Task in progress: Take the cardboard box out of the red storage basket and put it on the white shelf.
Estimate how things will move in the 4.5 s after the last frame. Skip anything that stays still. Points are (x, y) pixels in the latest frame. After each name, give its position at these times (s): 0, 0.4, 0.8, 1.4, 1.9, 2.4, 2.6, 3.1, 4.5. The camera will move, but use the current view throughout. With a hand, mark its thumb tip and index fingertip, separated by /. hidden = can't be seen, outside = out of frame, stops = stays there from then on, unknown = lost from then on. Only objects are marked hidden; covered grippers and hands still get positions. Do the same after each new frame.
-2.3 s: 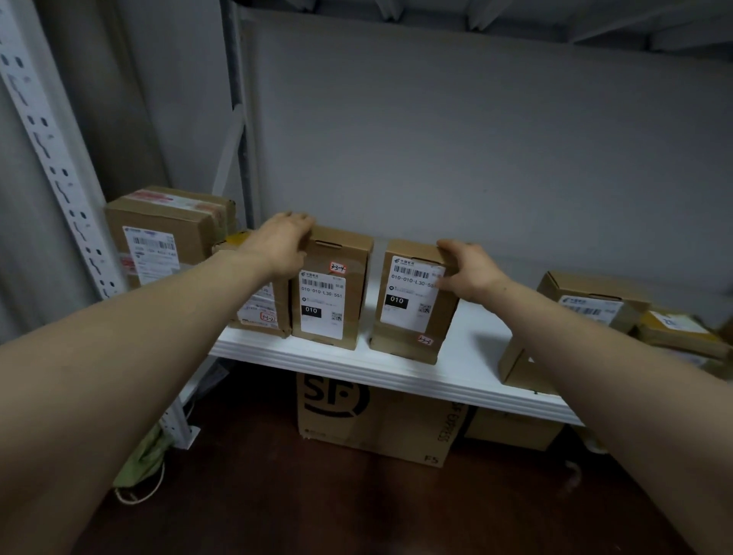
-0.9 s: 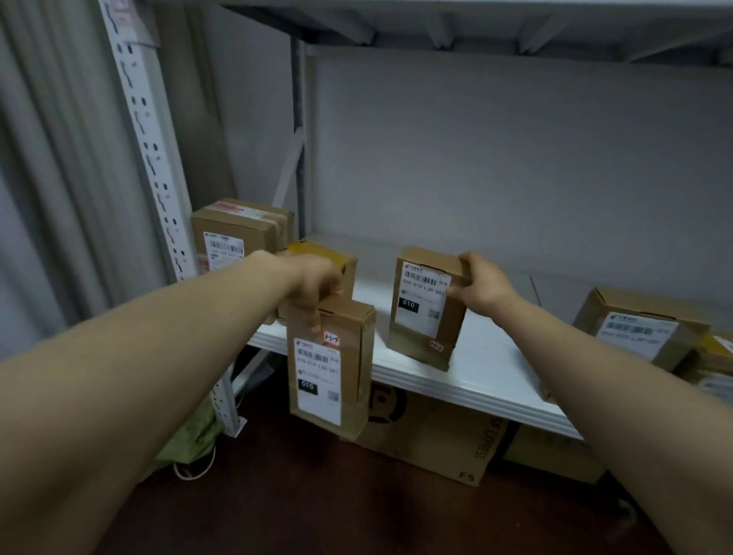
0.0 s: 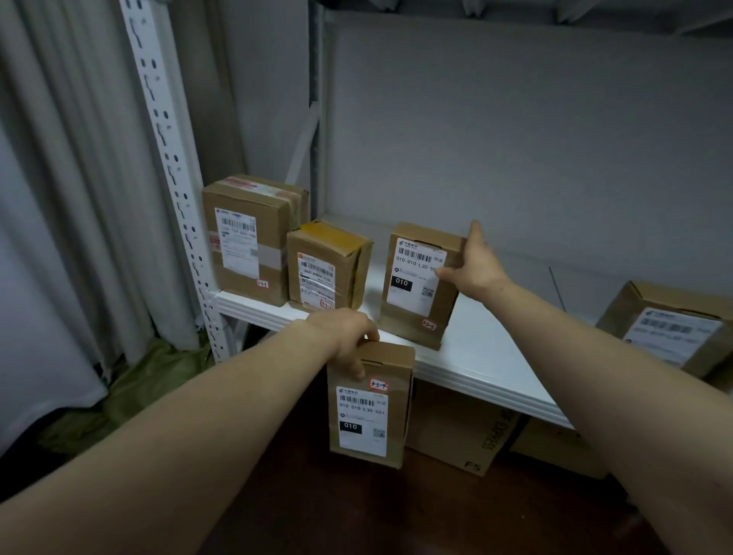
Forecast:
small cardboard box with yellow top: (328, 269) (328, 269) (328, 269) (341, 271) stops
tall cardboard box with low 010 label: (370, 404) (433, 407) (528, 388) (535, 307) (526, 309) (522, 309) (514, 309) stops
left hand: (366, 372)/(379, 331) (423, 371)/(431, 335) (403, 297)/(397, 314) (330, 266)/(344, 231) (344, 259)/(351, 248) (337, 254)/(344, 237) (329, 249)/(340, 232) (342, 254)/(342, 236) (342, 261)/(331, 216)
right hand: (436, 270)/(468, 224) (447, 339)/(454, 319) (528, 347)/(524, 315) (540, 288)/(559, 254) (533, 295)/(553, 252) (515, 291)/(547, 237) (498, 257)/(527, 210) (427, 260)/(430, 217) (416, 259)/(428, 206)

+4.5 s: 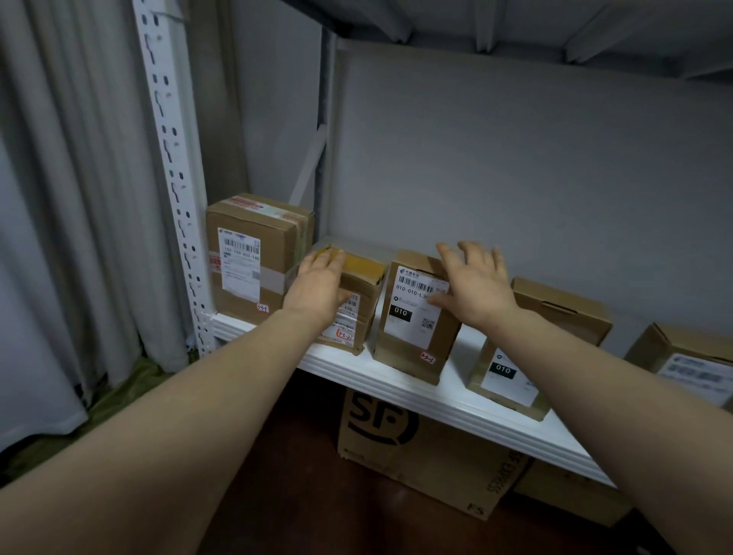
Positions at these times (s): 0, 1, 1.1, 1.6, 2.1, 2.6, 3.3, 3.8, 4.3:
small cardboard box with yellow top: (346, 301) (334, 275) stops
tall cardboard box with low 010 label: (533, 352) (533, 352) (533, 352) (552, 349) (546, 351) (541, 349) (547, 358) stops
tall cardboard box with high 010 label: (419, 317) (432, 303) stops
tall cardboard box with high 010 label: (687, 366) (687, 366) (687, 366) (696, 398) (670, 392) (668, 389) (680, 392) (657, 381) (650, 382)
left hand: (350, 289)/(339, 242) (418, 284)/(407, 223) (473, 283)/(470, 225) (563, 315)/(561, 294) (552, 315)/(560, 292) (552, 319)/(555, 275) (664, 360)/(666, 322) (642, 349)/(646, 318) (635, 357)/(641, 288)
right hand: (428, 290)/(441, 236) (441, 274)/(430, 231) (511, 270)/(497, 230) (675, 384)/(666, 314) (650, 359)/(636, 316) (653, 364)/(657, 289) outside outside (724, 425)/(726, 342)

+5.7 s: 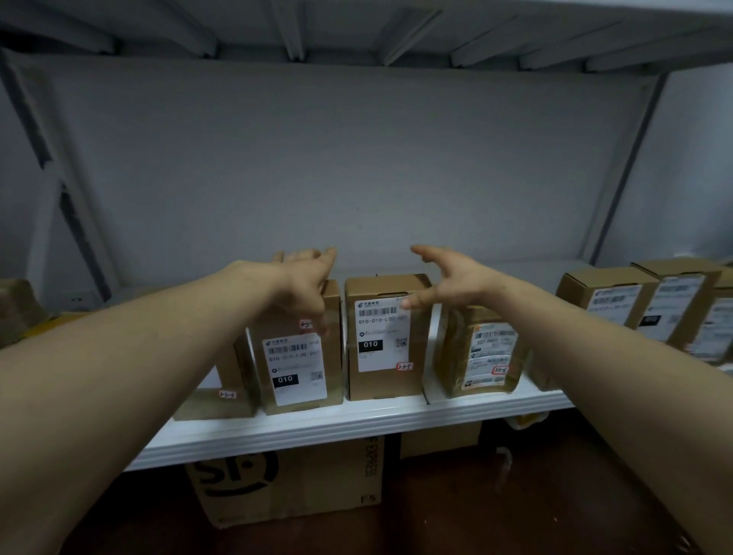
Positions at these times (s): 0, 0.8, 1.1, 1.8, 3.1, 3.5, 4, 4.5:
tall cardboard box with low 010 label: (297, 348) (303, 317) stops
tall cardboard box with high 010 label: (598, 311) (610, 327) (596, 323) (591, 323) (594, 324) (587, 322) (584, 324) (578, 323)
tall cardboard box with high 010 label: (671, 303) (671, 303) (671, 303) (671, 303) (669, 320) (658, 319) stops
left hand: (331, 326)/(332, 240) (531, 330)/(518, 274) (509, 323)/(512, 296) (506, 331)/(507, 281) (576, 285)/(583, 270) (569, 284)/(578, 266) (569, 286)/(575, 264) (593, 283)/(598, 234)
right hand: (401, 299)/(410, 244) (591, 315)/(571, 258) (571, 309)/(552, 260) (593, 293)/(582, 238) (645, 298)/(639, 253) (631, 295)/(627, 250) (637, 308)/(644, 237) (638, 310)/(678, 231)

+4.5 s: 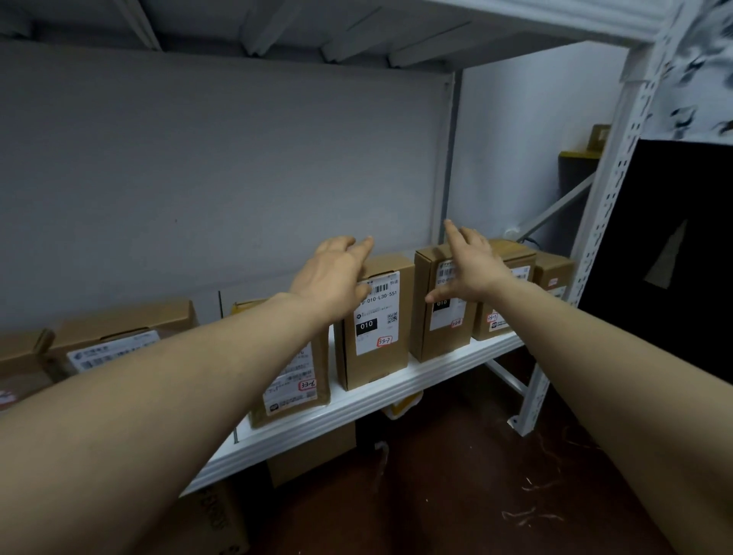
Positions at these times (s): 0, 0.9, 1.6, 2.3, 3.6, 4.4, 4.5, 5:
left hand: (370, 279)/(370, 227) (185, 487)/(187, 424) outside outside outside outside outside outside
right hand: (425, 297)/(448, 215) (211, 478)/(321, 399) outside outside outside outside outside outside

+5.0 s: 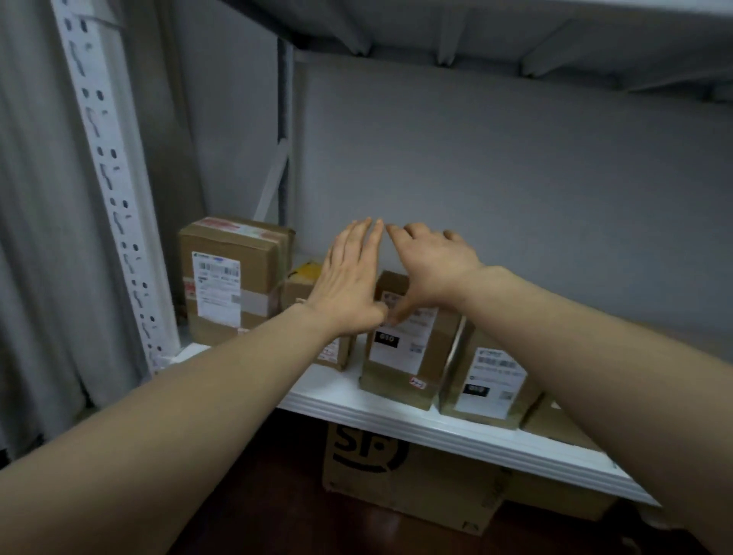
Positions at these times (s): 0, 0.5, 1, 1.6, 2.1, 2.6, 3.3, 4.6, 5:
tall cardboard box with low 010 label: (490, 378) (510, 363) (491, 351) (484, 343) (489, 345) (490, 347) (488, 324) stops
tall cardboard box with high 010 label: (409, 341) (415, 344) (409, 334) (401, 328) (408, 329) (408, 329) (410, 305) stops
tall cardboard box with high 010 label: (567, 421) (567, 421) (567, 421) (567, 421) (567, 421) (567, 421) (567, 421) (629, 382) (618, 378)
small cardboard box wrapped in yellow tape: outside outside outside outside outside outside outside (681, 410) (679, 408)
left hand: (387, 305)/(375, 217) (417, 314)/(450, 271) (407, 304)/(440, 265) (400, 300)/(432, 260) (408, 300)/(434, 258) (415, 309)/(437, 250) (624, 357)/(635, 300) (594, 339)/(634, 299) (599, 340)/(644, 293)
right hand: (386, 322)/(389, 223) (505, 357)/(496, 296) (477, 335)/(474, 294) (472, 330)/(470, 293) (478, 338)/(477, 292) (480, 342)/(481, 278) (677, 396)/(670, 292) (677, 396)/(656, 337) (675, 402)/(670, 334)

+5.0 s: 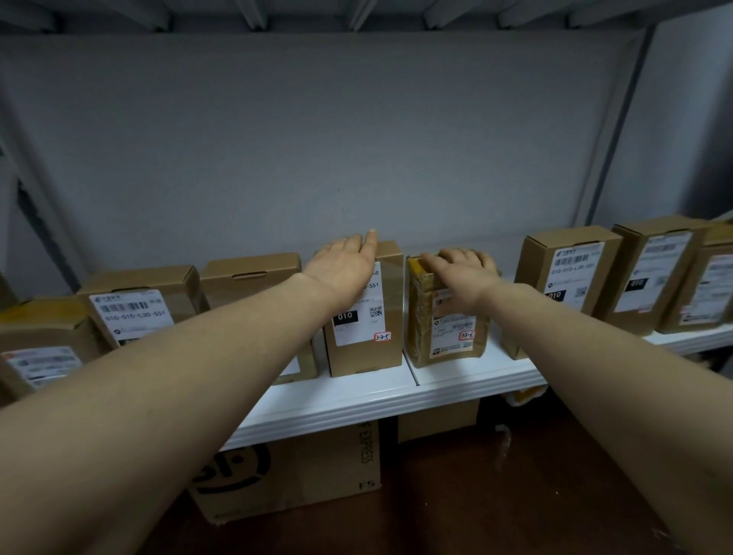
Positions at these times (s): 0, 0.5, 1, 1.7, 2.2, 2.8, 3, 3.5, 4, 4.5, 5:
tall cardboard box with high 010 label: (363, 309) (358, 289) (358, 289) (358, 289) (358, 289) (358, 289) (358, 289) (358, 289) hidden hidden hidden
tall cardboard box with high 010 label: (564, 284) (564, 284) (564, 284) (576, 283) (566, 282) (569, 277) (575, 276) (608, 261) stops
tall cardboard box with high 010 label: (649, 275) (649, 275) (649, 275) (683, 264) (657, 265) (647, 267) (646, 268) (659, 252) stops
wide cardboard box with yellow top: (704, 283) (704, 283) (704, 283) (704, 283) (704, 283) (704, 283) (704, 283) (704, 283) (711, 275) (684, 275) (693, 272)
left hand: (348, 278)/(372, 221) (390, 287)/(397, 201) (549, 259)/(532, 215) (564, 259)/(557, 233) (550, 256)/(546, 231) (548, 254)/(545, 225) (555, 256)/(553, 207) (649, 240)/(637, 172) outside (702, 249)/(706, 215) (712, 254)/(729, 204)
right hand: (434, 308)/(420, 249) (454, 308)/(461, 226) (630, 253)/(612, 192) (637, 265)/(608, 213) (618, 263)/(594, 215) (612, 264)/(591, 208) (617, 263)/(597, 203) (681, 238)/(677, 179) outside outside outside

